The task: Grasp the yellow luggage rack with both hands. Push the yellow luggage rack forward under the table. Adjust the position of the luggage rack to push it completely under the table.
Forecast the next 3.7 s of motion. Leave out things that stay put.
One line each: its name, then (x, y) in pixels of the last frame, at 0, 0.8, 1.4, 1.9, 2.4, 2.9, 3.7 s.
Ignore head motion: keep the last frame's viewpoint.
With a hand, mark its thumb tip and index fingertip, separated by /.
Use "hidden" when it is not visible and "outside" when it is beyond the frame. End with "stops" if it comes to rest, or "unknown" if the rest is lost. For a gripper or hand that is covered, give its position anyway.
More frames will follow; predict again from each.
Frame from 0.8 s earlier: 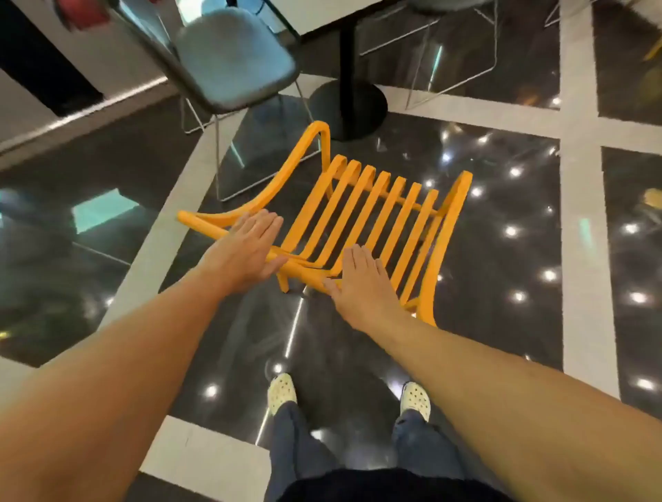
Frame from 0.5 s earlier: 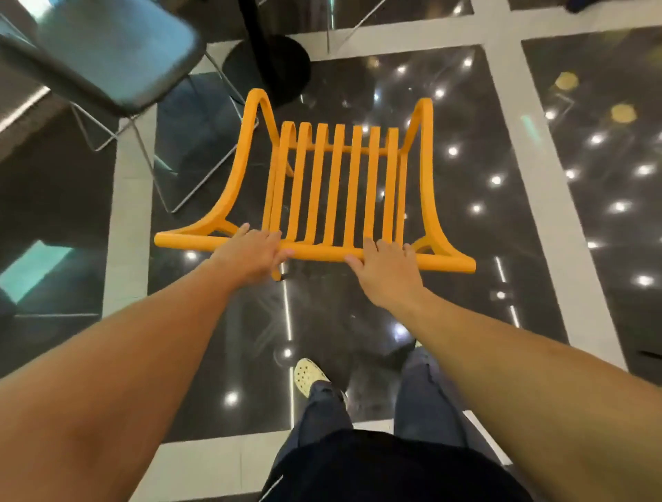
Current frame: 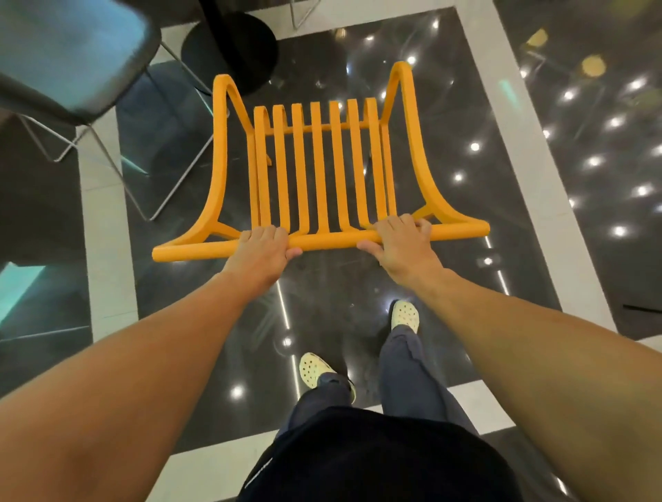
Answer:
yellow slatted luggage rack (chair): (321, 176) (346, 44) outside outside outside outside outside
left hand: (297, 248)/(277, 245) (353, 101)/(333, 111) (360, 4)/(344, 19) outside outside outside outside
right hand: (360, 240)/(374, 233) (403, 80)/(413, 82) outside outside outside outside outside

